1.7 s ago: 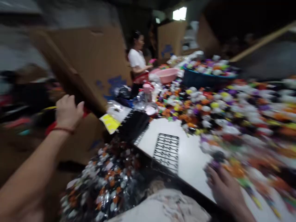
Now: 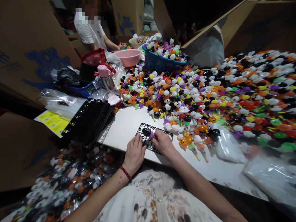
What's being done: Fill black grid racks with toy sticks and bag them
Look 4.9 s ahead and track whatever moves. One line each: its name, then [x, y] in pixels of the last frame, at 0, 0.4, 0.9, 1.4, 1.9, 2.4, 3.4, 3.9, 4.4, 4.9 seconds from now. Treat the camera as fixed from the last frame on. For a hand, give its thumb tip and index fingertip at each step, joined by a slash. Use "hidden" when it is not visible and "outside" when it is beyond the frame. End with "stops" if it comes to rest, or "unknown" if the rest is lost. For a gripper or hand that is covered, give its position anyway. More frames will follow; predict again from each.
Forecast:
black-headed toy stick with purple collar: [148, 133] [153, 128] [143, 136] [139, 136] stops
orange pumpkin toy stick: hidden hidden hidden hidden hidden hidden [144, 126] [139, 130] stops
left hand: [144, 146]/[143, 138] [142, 145]/[141, 137] [136, 144]/[138, 141] [135, 144]/[138, 143] [138, 143]/[136, 143] [143, 142]/[139, 142] [140, 141]/[138, 141] [140, 141]/[139, 141] [130, 134]/[131, 126] [138, 133]/[142, 122]
right hand: [153, 138]/[153, 137] [152, 136]/[153, 136] [139, 142]/[140, 142] [139, 141]/[140, 142] [139, 142]/[138, 141] [174, 143]/[173, 139] [142, 135]/[141, 132] [142, 136]/[140, 134] [151, 119]/[151, 117] [150, 121]/[148, 122]

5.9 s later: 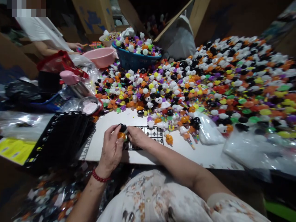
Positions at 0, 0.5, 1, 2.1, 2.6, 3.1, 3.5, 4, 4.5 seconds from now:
orange pumpkin toy stick: [169, 139] [169, 139] [155, 126] [126, 121] [123, 118] stops
white ghost toy stick: hidden hidden hidden hidden hidden [146, 127] [138, 133] [132, 141] [134, 142]
left hand: [121, 138]/[122, 126] [124, 137]/[127, 125] [124, 134]/[126, 123] [116, 144]/[118, 128] [140, 158]/[147, 149] [144, 152]/[145, 143] [134, 153]/[135, 144] [133, 154]/[136, 146] [133, 152]/[135, 143]
right hand: [128, 134]/[126, 133] [169, 130]/[165, 131] [160, 129]/[157, 129] [133, 126]/[132, 124] [153, 115]/[153, 115] [144, 134]/[143, 133] [136, 141]/[137, 140] [136, 143]/[135, 144] [164, 126]/[168, 125]

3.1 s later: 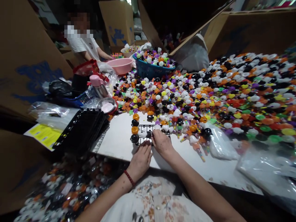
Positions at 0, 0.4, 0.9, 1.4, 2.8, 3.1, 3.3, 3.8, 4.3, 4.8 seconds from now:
white ghost toy stick: [157, 129] [149, 133] [143, 140] [146, 142] stops
white ghost toy stick: hidden hidden hidden hidden hidden hidden hidden hidden [148, 124] [143, 126]
left hand: [152, 154]/[153, 145] [142, 154]/[144, 145] [141, 154]/[144, 147] [141, 153]/[144, 144] [142, 147]/[147, 135] [143, 146]/[147, 134] [145, 143]/[149, 132] [143, 139]/[146, 131] stops
right hand: [153, 137]/[152, 136] [145, 142]/[146, 141] [145, 145]/[143, 145] [173, 132]/[177, 131] [144, 140]/[141, 138] unknown

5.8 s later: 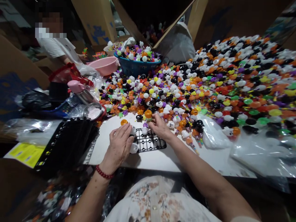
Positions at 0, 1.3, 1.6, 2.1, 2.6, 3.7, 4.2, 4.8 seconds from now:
black grid rack: [147, 140] [147, 140] [147, 140] [147, 140] [147, 140] [147, 140] [142, 136] [143, 135]
black-headed toy stick: [133, 138] [133, 138] [133, 138] [133, 138] [133, 138] [133, 138] [128, 136] [128, 135]
white ghost toy stick: [133, 131] [133, 131] [133, 131] [133, 131] [133, 131] [133, 131] [126, 128] [127, 127]
orange pumpkin toy stick: [148, 115] [137, 121] [140, 120] [136, 124] [138, 124] [134, 123] [126, 120] [126, 121]
white ghost toy stick with purple collar: hidden hidden hidden hidden hidden hidden [156, 140] [148, 138]
left hand: [132, 138]/[134, 127] [132, 139]/[135, 128] [133, 139]/[136, 127] [134, 139]/[137, 127] [136, 133]/[139, 121] [156, 174]/[162, 161] [152, 147]/[151, 136] [152, 156]/[151, 154]
right hand: [148, 123]/[148, 119] [136, 128]/[136, 124] [139, 127]/[138, 124] [141, 129]/[138, 126] [139, 132]/[137, 131] [159, 128]/[158, 125] [168, 137]/[169, 134] [147, 149]/[148, 149]

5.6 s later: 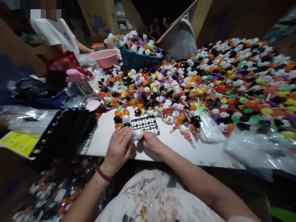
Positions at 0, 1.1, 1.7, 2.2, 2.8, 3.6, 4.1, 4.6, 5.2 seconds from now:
black grid rack: [141, 128] [141, 128] [138, 135] [139, 137] stops
black-headed toy stick with purple collar: [119, 135] [119, 135] [112, 136] [107, 132] stops
white ghost toy stick: [129, 135] [129, 135] [121, 140] [119, 139] [119, 139] hidden hidden hidden hidden
black-headed toy stick: [127, 125] [127, 125] [123, 130] [122, 131] [122, 131] hidden hidden hidden hidden
white ghost toy stick with purple collar: [138, 134] [137, 134] [129, 142] [127, 143] [127, 143] [127, 143] [127, 143] [127, 143] hidden
white ghost toy stick with orange collar: [184, 129] [167, 127] [154, 126] [142, 136] [130, 132] [130, 136] hidden hidden hidden
orange pumpkin toy stick: hidden hidden hidden hidden hidden hidden [165, 123] [148, 129] [130, 136]
left hand: [131, 141]/[136, 129] [152, 155]/[158, 145] [146, 157]/[149, 144] [118, 164]/[123, 156] [119, 147]/[123, 133] [124, 144]/[130, 133] [124, 145]/[129, 137] [124, 145]/[129, 136] [127, 144]/[132, 129]
right hand: [141, 138]/[137, 138] [169, 135]/[165, 139] [146, 135]/[147, 133] [147, 138]/[147, 137] [129, 135]/[128, 134] [162, 128]/[162, 128] [161, 134]/[165, 131] unknown

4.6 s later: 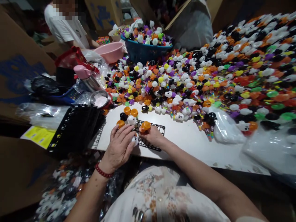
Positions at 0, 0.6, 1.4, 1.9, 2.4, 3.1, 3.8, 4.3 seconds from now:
orange pumpkin toy stick: [156, 127] [138, 133] [138, 132] stops
toy stick with red collar: hidden hidden hidden [149, 123] [140, 123] [141, 125] hidden hidden
white ghost toy stick: hidden hidden hidden hidden hidden hidden [149, 119] [143, 122]
left hand: [132, 142]/[137, 134] [136, 142]/[141, 127] [139, 140]/[144, 127] [136, 138]/[141, 125] [137, 136]/[141, 122] [136, 135]/[140, 121] [137, 135]/[142, 121] [138, 135]/[142, 120]

